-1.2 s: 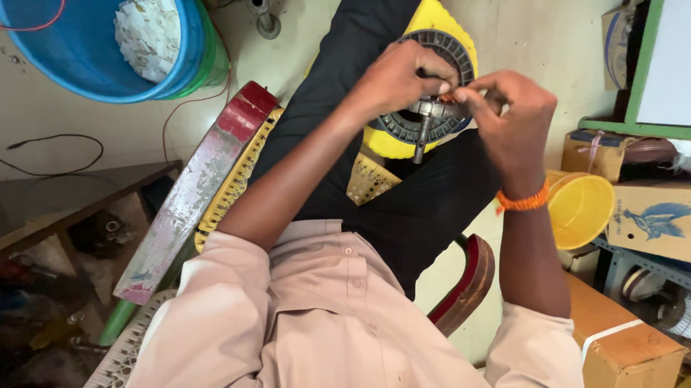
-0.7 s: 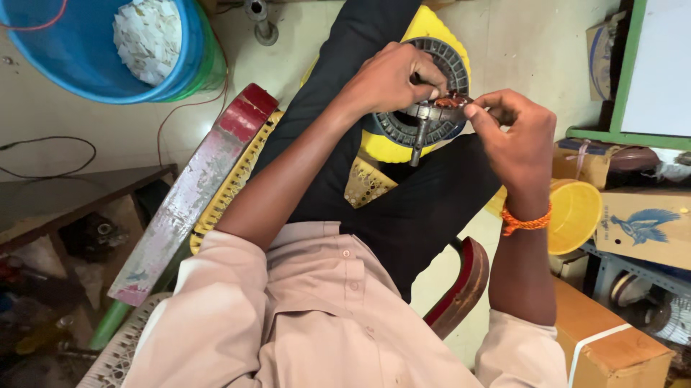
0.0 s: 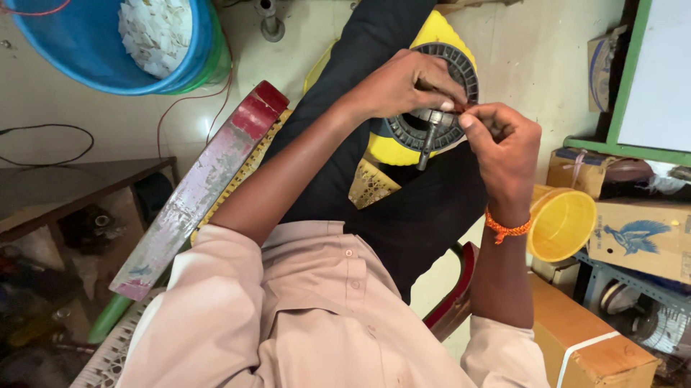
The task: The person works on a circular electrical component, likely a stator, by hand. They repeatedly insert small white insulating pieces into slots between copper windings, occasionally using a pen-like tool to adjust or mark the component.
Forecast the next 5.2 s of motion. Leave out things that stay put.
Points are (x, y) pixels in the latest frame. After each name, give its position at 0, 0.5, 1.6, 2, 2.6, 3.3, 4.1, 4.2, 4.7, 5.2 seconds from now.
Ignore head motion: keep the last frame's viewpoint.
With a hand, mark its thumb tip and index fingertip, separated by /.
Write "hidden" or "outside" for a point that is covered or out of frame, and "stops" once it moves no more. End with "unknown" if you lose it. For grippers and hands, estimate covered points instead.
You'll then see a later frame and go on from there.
left hand: (449, 109)/(462, 97) (448, 108)/(455, 99) (444, 132)/(446, 104) (444, 130)/(446, 104) (447, 127)/(447, 97) (447, 129)/(442, 102) (441, 100)/(453, 92) (442, 101)/(455, 91) (441, 104)/(452, 95) (448, 132)/(460, 99)
right hand: (465, 118)/(465, 117) (436, 143)/(442, 146) (473, 107)/(481, 108) (482, 99)/(492, 100) (485, 99)/(494, 103) (494, 88)/(503, 97) (458, 118)/(466, 114) (455, 128)/(462, 124) (447, 149)/(454, 150) (461, 160)/(463, 157)

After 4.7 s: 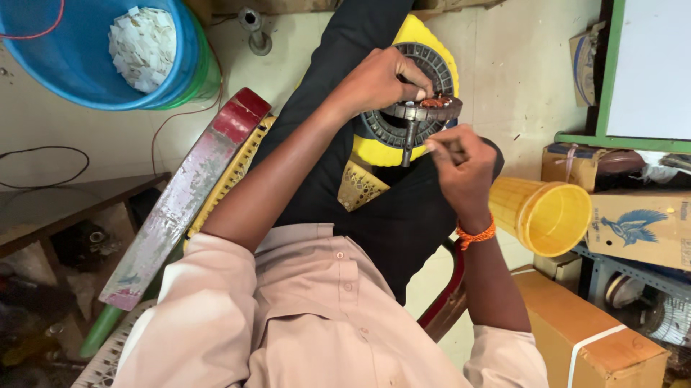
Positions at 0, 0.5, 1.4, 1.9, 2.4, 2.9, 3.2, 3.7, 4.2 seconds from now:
left hand: (421, 97)/(431, 87) (428, 123)/(436, 88) (428, 120)/(430, 89) (440, 90)/(445, 88) (449, 78)/(450, 78) (435, 92)/(444, 84) (430, 91)/(441, 83) (424, 118)/(433, 88) (426, 119)/(426, 90)
right hand: (429, 141)/(435, 141) (444, 151)/(446, 148) (456, 71)/(461, 67) (457, 81)/(466, 79) (467, 66)/(476, 69) (444, 113)/(448, 110) (422, 133)/(428, 129) (442, 153)/(446, 151) (471, 92)/(478, 95)

